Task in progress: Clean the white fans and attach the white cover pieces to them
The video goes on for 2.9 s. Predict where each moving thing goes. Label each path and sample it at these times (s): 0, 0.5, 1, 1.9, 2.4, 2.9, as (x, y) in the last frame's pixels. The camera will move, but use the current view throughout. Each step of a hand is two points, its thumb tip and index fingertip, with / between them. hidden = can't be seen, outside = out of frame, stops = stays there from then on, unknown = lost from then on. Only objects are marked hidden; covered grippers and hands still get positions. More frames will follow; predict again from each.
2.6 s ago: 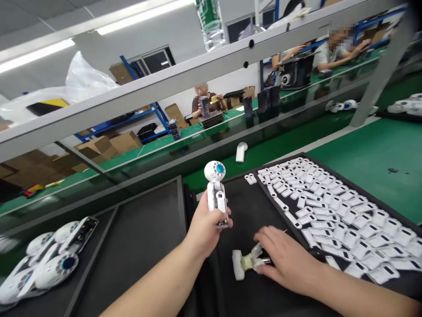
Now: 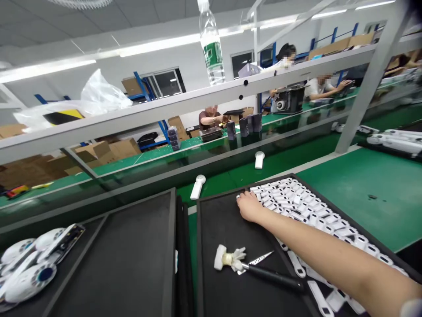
white handheld fan with blue center: hidden hidden outside (229, 212) (207, 207) (199, 201)
hammer with white padded head: (237, 262) (237, 262) (237, 262) (237, 262) (239, 264) (321, 217)
white cover piece: (239, 199) (240, 213) (239, 244) (234, 235) (208, 216) (197, 213)
right hand: (237, 210)/(238, 203) (239, 215)/(237, 210) (245, 238)/(239, 237) (232, 231)/(237, 224) (246, 266)/(243, 248) (270, 240)/(258, 241)

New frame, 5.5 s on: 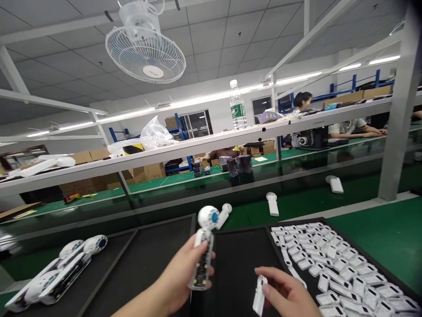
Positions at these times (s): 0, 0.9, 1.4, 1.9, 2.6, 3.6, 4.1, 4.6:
white handheld fan with blue center: (204, 247) (249, 247) (223, 221) (229, 224) (223, 226) (235, 203) stops
white handheld fan with blue center: hidden hidden hidden hidden hidden hidden (94, 253) (191, 229)
hammer with white padded head: hidden hidden outside outside (271, 288) outside stops
white cover piece: hidden (252, 264) (224, 231) (229, 235) (222, 234) hidden hidden hidden
left hand: (210, 243)/(208, 236) (257, 292)/(249, 238) (229, 244)/(227, 222) (236, 254)/(231, 226) (233, 245)/(230, 229) unknown

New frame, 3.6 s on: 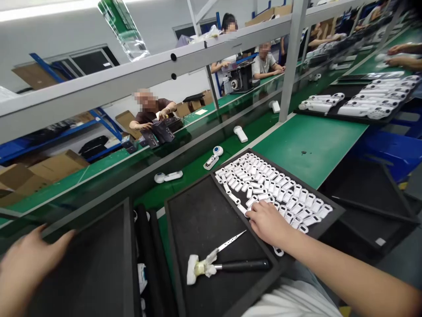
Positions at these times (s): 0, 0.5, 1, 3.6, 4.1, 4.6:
white handheld fan with blue center: hidden outside (103, 237) (159, 205) (162, 207) (163, 203)
hammer with white padded head: (210, 267) (210, 267) (210, 267) (284, 212) (274, 215) (213, 246)
white cover piece: hidden hidden (232, 216) (165, 214) (165, 217) (168, 216)

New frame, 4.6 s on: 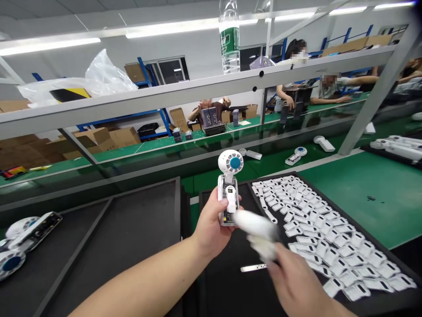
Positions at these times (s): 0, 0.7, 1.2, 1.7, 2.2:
white handheld fan with blue center: (229, 186) (214, 184) (218, 187) (211, 181) (214, 181)
hammer with white padded head: (262, 244) (246, 265) (244, 267) (376, 245) (239, 226)
white cover piece: (231, 197) (214, 189) (217, 193) (214, 191) (219, 193)
left hand: (229, 200)/(229, 190) (216, 194)/(220, 188) (220, 198)/(224, 191) (207, 182)/(217, 186) (204, 183)/(221, 190)
right hand: (276, 262)/(273, 275) (273, 281)/(272, 274) (275, 288)/(265, 284) (309, 259)/(295, 257) (261, 253)/(257, 254)

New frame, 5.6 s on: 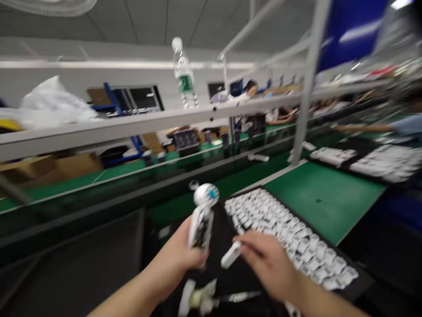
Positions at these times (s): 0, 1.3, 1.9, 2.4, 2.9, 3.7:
white handheld fan with blue center: (202, 220) (218, 236) (220, 240) (190, 215) (185, 214) (186, 216)
hammer with white padded head: (206, 300) hidden hidden (208, 304) (302, 220) (276, 243)
white cover piece: (231, 254) (223, 255) (221, 258) (191, 223) (188, 223) (187, 227)
left hand: (217, 239)/(214, 212) (225, 290)/(226, 235) (224, 289)/(225, 234) (196, 242)/(195, 216) (194, 240)/(192, 212) (194, 243)/(192, 222)
right hand: (240, 248)/(230, 246) (228, 239)/(221, 241) (221, 242)/(222, 243) (235, 313)/(231, 312) (255, 253)/(248, 256) (266, 274)/(258, 272)

